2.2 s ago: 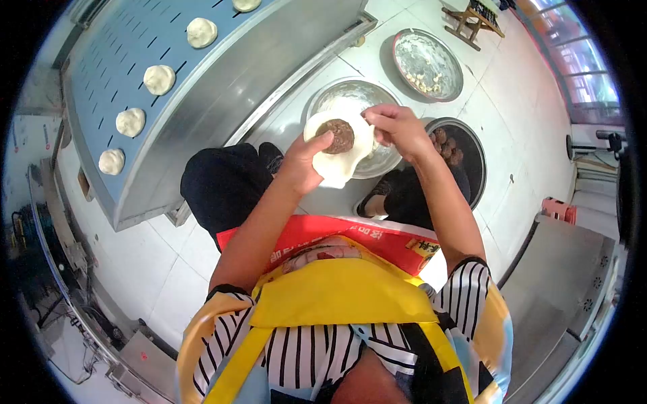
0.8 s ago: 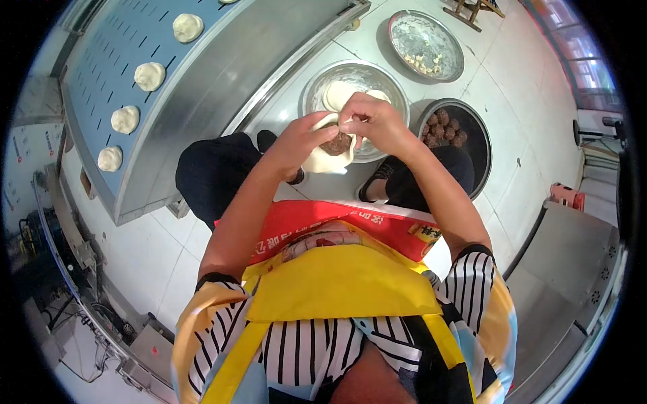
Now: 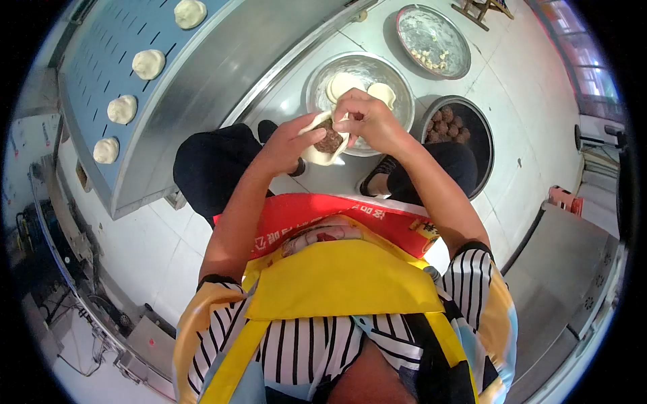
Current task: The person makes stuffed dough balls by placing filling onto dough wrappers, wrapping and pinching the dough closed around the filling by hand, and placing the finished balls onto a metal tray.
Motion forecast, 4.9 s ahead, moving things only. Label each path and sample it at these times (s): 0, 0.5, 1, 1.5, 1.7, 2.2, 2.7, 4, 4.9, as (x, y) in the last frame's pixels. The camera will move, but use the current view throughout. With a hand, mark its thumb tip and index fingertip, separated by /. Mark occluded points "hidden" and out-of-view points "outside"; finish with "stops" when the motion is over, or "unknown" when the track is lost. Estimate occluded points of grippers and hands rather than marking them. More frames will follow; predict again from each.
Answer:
stuffed dough ball: (325, 139) (325, 135) (324, 124) (326, 129) (327, 136) (326, 126) (328, 129) (321, 126) (314, 128)
left hand: (323, 133)/(326, 121) (323, 129)/(322, 114) (324, 121)/(324, 104) (324, 119)/(331, 114) (330, 137)/(335, 123) (327, 118)/(328, 109) (329, 124)/(335, 107) (292, 107)/(315, 96) (295, 95)/(322, 107)
right hand: (336, 124)/(338, 122) (333, 124)/(336, 119) (334, 121)/(339, 118) (335, 125)/(341, 118) (335, 135)/(336, 128) (335, 126)/(341, 112) (340, 123)/(342, 116) (324, 118)/(327, 112) (314, 130)/(311, 99)

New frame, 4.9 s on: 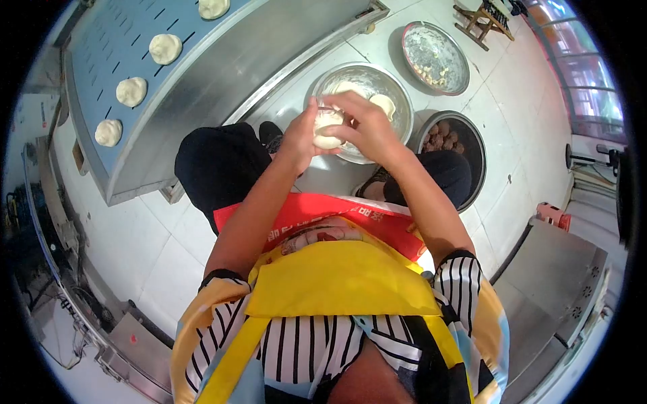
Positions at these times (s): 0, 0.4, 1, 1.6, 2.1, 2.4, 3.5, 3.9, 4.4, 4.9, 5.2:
stuffed dough ball: (329, 128) (341, 133) (352, 133) (348, 129) (350, 134) (348, 132) (341, 138) (341, 131) (334, 127) (333, 134) (335, 123)
left hand: (313, 95)/(334, 110) (332, 92)/(350, 111) (336, 93)/(357, 106) (326, 88)/(349, 97) (331, 95)/(348, 101) (329, 98)/(348, 104) (324, 100)/(342, 110) (316, 101)/(340, 103) (312, 97)/(328, 100) (313, 104)/(342, 115) (314, 97)/(345, 103)
right hand: (330, 129)/(330, 100) (325, 129)/(333, 105) (337, 132)/(336, 119) (336, 124)/(334, 102) (331, 124)/(335, 114) (331, 125)/(330, 108) (327, 131)/(322, 117) (325, 119)/(322, 107) (326, 129)/(349, 86) (340, 119)/(352, 110) (345, 128)/(352, 116)

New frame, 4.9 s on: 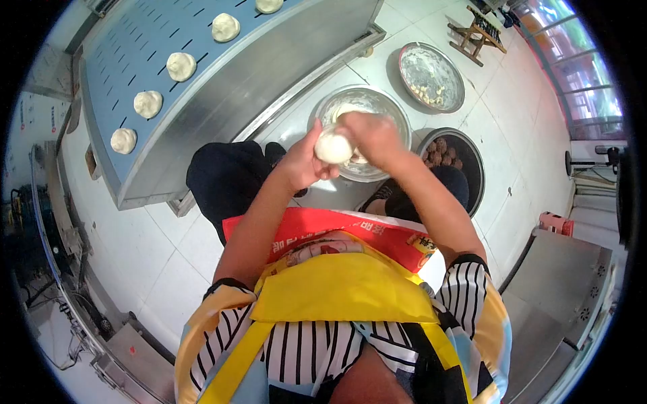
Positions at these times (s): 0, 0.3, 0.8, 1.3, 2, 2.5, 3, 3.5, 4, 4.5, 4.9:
stuffed dough ball: (333, 146) (333, 136) (339, 137) (338, 138) (351, 135) (345, 130) (317, 138) (256, 131) (217, 123) (203, 129) (183, 142)
left hand: (314, 120)/(341, 130) (315, 114)/(343, 119) (340, 155)/(356, 150) (306, 113)/(349, 128) (325, 101)/(357, 117) (317, 100)/(350, 112) (289, 105)/(331, 116) (229, 109)/(274, 102) (193, 109)/(232, 99) (181, 115)/(215, 100) (168, 128)/(199, 111)
right hand: (338, 132)/(349, 124) (342, 139)/(348, 128) (351, 123)/(352, 134) (354, 149)/(351, 106) (333, 154)/(346, 114) (324, 139)/(341, 108) (301, 166)/(305, 120) (237, 158)/(247, 104) (205, 153)/(209, 102) (198, 155)/(195, 108) (180, 168)/(168, 118)

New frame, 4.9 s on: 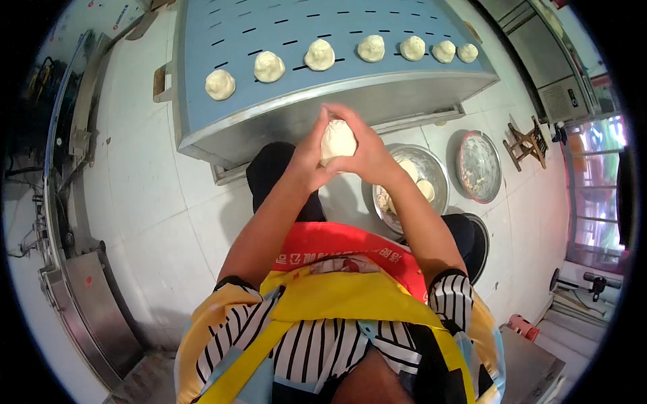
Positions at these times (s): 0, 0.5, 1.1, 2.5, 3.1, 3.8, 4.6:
stuffed dough ball: (338, 142) (290, 131) (221, 50) (235, 53) (235, 56) (241, 46) (241, 46)
left hand: (316, 116)/(346, 118) (256, 109)/(294, 105) (175, 99)/(166, 94) (218, 107)/(214, 94) (216, 107)/(214, 96) (219, 103)/(210, 94) (425, 132)/(426, 127)
right hand: (322, 164)/(327, 109) (292, 149)/(282, 112) (223, 55)/(216, 40) (245, 58)/(226, 54) (237, 63)/(230, 53) (433, 129)/(440, 118) (424, 195)/(430, 189)

